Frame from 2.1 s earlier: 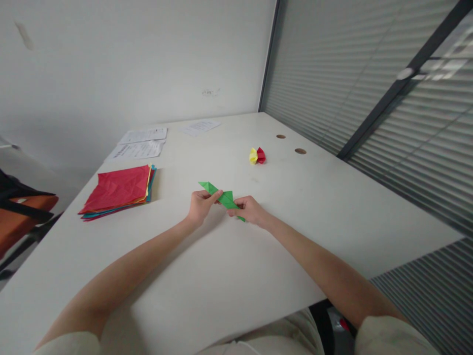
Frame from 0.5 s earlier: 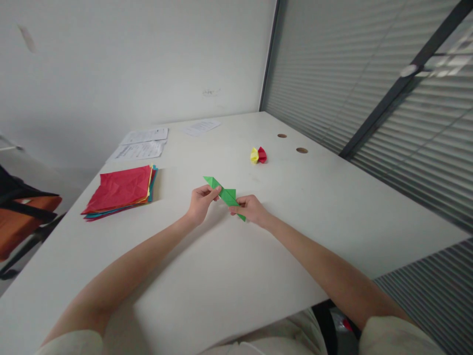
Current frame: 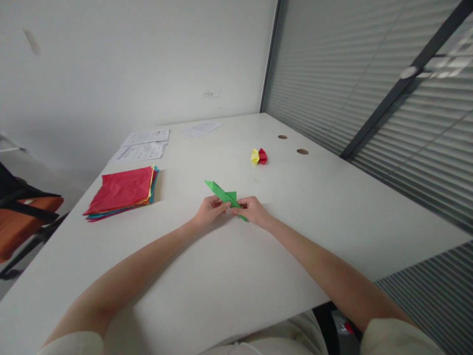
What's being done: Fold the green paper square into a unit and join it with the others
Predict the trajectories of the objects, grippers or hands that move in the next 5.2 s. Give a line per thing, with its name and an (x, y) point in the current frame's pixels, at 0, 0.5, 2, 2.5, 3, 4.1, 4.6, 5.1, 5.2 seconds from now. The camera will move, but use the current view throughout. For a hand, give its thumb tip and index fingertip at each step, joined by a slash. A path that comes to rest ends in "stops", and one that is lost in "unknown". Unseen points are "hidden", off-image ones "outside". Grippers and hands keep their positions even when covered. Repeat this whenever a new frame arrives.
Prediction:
folded green paper: (227, 197) (223, 194) (217, 195) (216, 195) (218, 195) (227, 197) (216, 195) stops
left hand: (232, 204)/(231, 205) (228, 200)/(226, 204) (226, 197)/(221, 203) (226, 197)/(221, 202) (227, 197)/(223, 202) (221, 193)/(220, 199) (227, 197)/(224, 199) stops

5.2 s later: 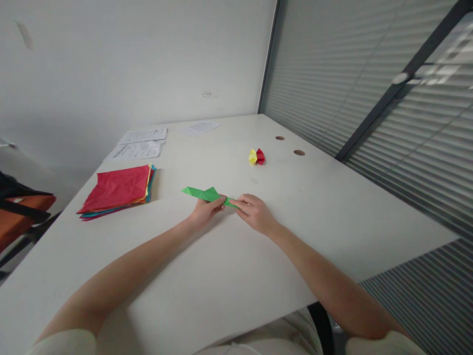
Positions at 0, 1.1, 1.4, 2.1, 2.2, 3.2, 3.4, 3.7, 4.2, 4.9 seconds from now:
left hand: (225, 198)/(224, 199) (229, 202)/(227, 205) (227, 201)/(225, 203) (227, 202)/(227, 201) (227, 201)/(227, 200) (230, 205)/(232, 205) (230, 205)/(232, 204) (230, 205)/(231, 204) (231, 208)/(232, 204) (232, 209)/(234, 206)
right hand: (236, 208)/(226, 203) (234, 214)/(228, 212) (234, 212)/(231, 213) (234, 213)/(230, 215) (235, 212)/(229, 214) (232, 214)/(229, 209) (234, 213)/(230, 212) (236, 210)/(227, 209) (234, 209)/(232, 209) (235, 205)/(237, 208)

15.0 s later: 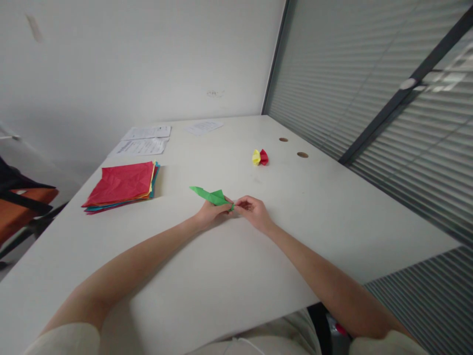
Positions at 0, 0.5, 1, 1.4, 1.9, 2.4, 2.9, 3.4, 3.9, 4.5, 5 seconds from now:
right hand: (234, 207)/(236, 207) (234, 207)/(236, 207) (233, 206)/(236, 210) (234, 206)/(236, 210) (234, 207)/(235, 211) (236, 205)/(239, 214) (234, 206)/(238, 218) (236, 203)/(238, 217) (234, 206)/(235, 218) stops

